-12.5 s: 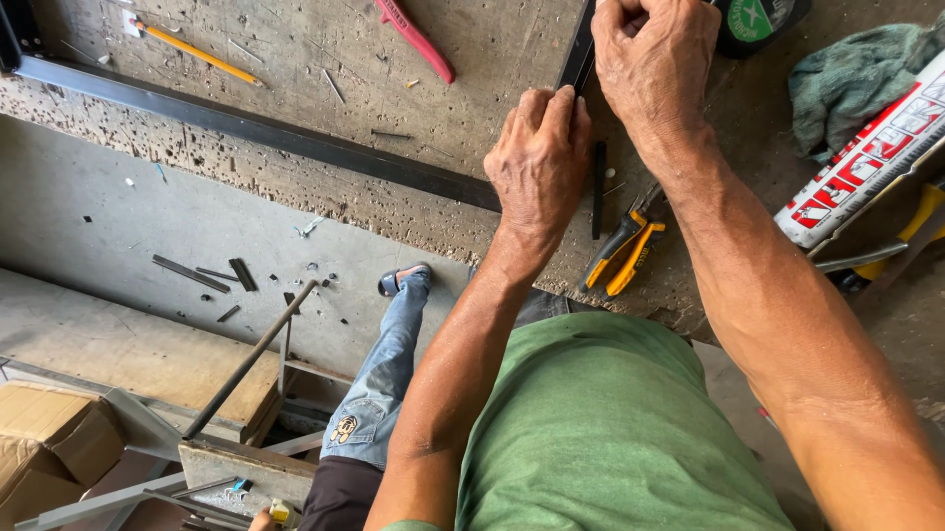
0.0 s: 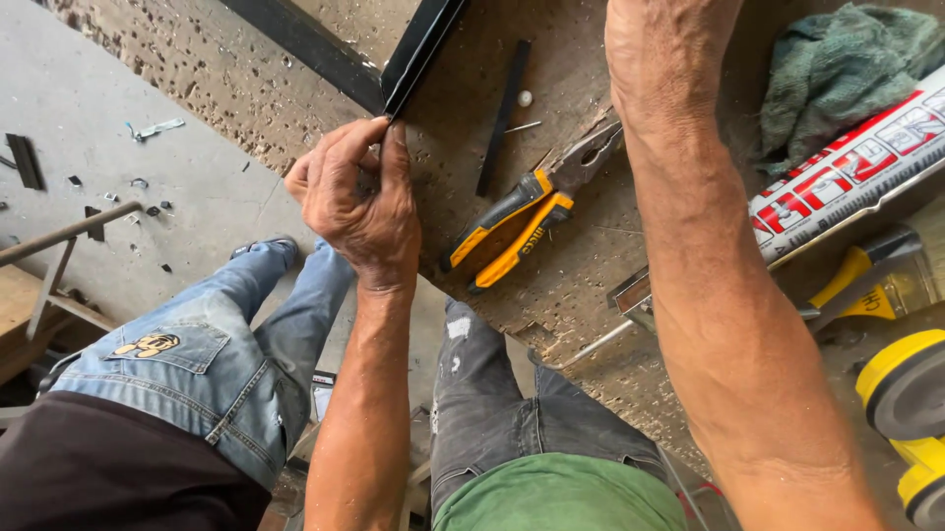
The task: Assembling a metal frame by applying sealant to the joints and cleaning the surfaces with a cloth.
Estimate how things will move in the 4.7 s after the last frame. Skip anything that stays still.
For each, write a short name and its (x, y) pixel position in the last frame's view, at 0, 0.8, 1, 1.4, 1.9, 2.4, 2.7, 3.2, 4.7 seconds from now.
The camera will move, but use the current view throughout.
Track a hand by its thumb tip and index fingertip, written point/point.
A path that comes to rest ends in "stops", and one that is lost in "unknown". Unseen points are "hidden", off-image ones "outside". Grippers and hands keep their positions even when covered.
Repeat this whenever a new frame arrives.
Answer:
long thin black sealing strip: (436, 47) (456, 10) (450, 4) (452, 4) (453, 5) (455, 3) outside outside outside
left hand: (395, 124)/(388, 127) (372, 130)/(365, 136) (371, 128)/(360, 133) (370, 127)/(361, 133) (370, 125)/(362, 131) (373, 126)/(365, 132) (378, 123)/(371, 127) (379, 128)/(373, 125) (392, 136)/(384, 137)
right hand: outside/(617, 2) outside/(545, 18) outside/(560, 17) outside/(556, 14) outside/(551, 17) outside/(550, 16) outside outside outside

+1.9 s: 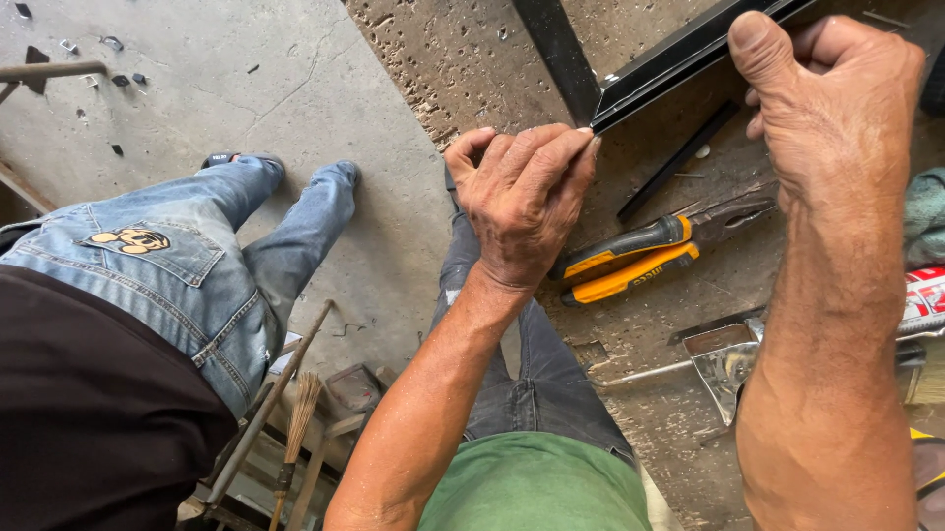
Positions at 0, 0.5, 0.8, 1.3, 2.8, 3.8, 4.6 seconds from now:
long thin black sealing strip: (716, 50) (719, 48) (786, 14) outside (801, 5) stops
right hand: (733, 10)/(764, 85) (731, 9)/(766, 85) outside/(808, 70) outside outside outside outside

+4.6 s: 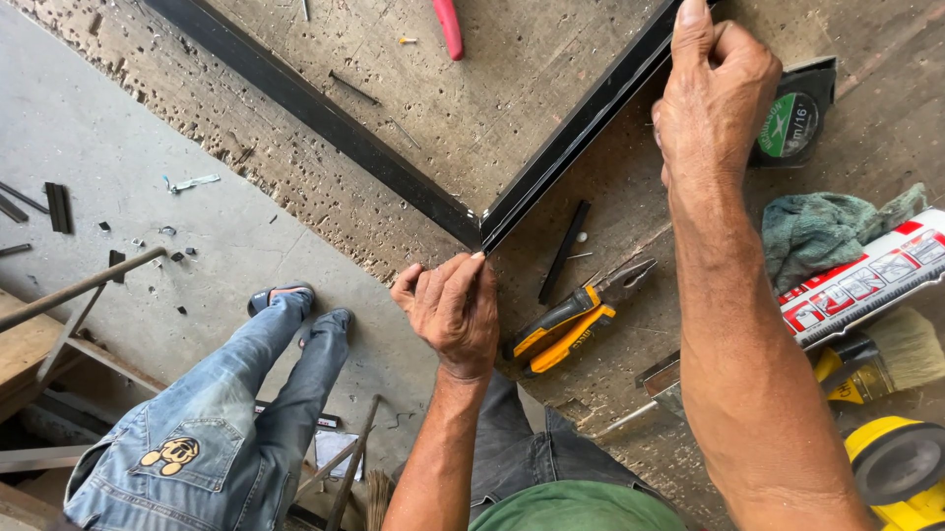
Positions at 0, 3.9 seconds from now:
left hand: (481, 260)/(481, 261) (504, 264)/(494, 279)

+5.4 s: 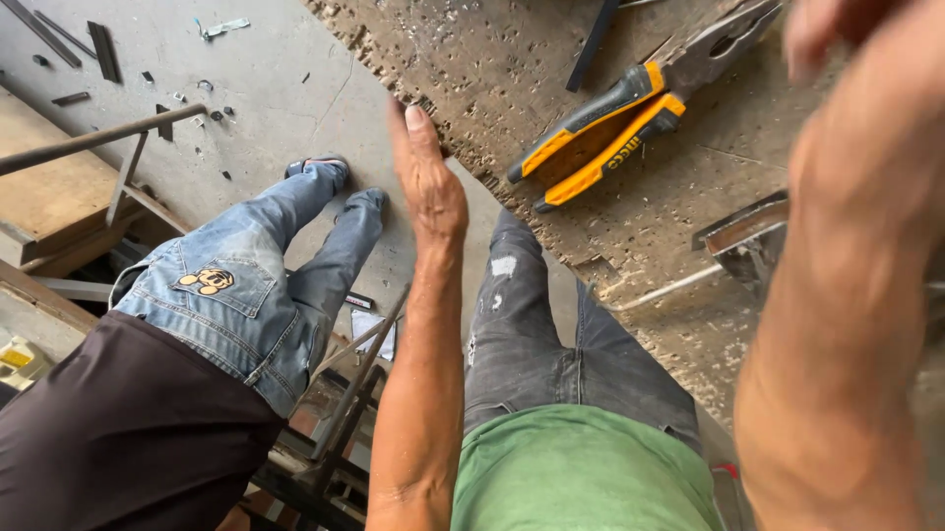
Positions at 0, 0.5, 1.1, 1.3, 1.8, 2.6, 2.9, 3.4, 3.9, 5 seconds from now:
left hand: (413, 122)/(388, 97) (444, 167)/(474, 141) (453, 194)/(492, 167) (452, 197)/(443, 166) (309, 51)/(255, 6) outside outside outside outside outside
right hand: outside (682, 344)/(676, 324) (658, 330)/(658, 314) (656, 314)/(658, 307) (637, 308)/(662, 342) (737, 82)/(837, 22) outside outside outside outside/(840, 7)

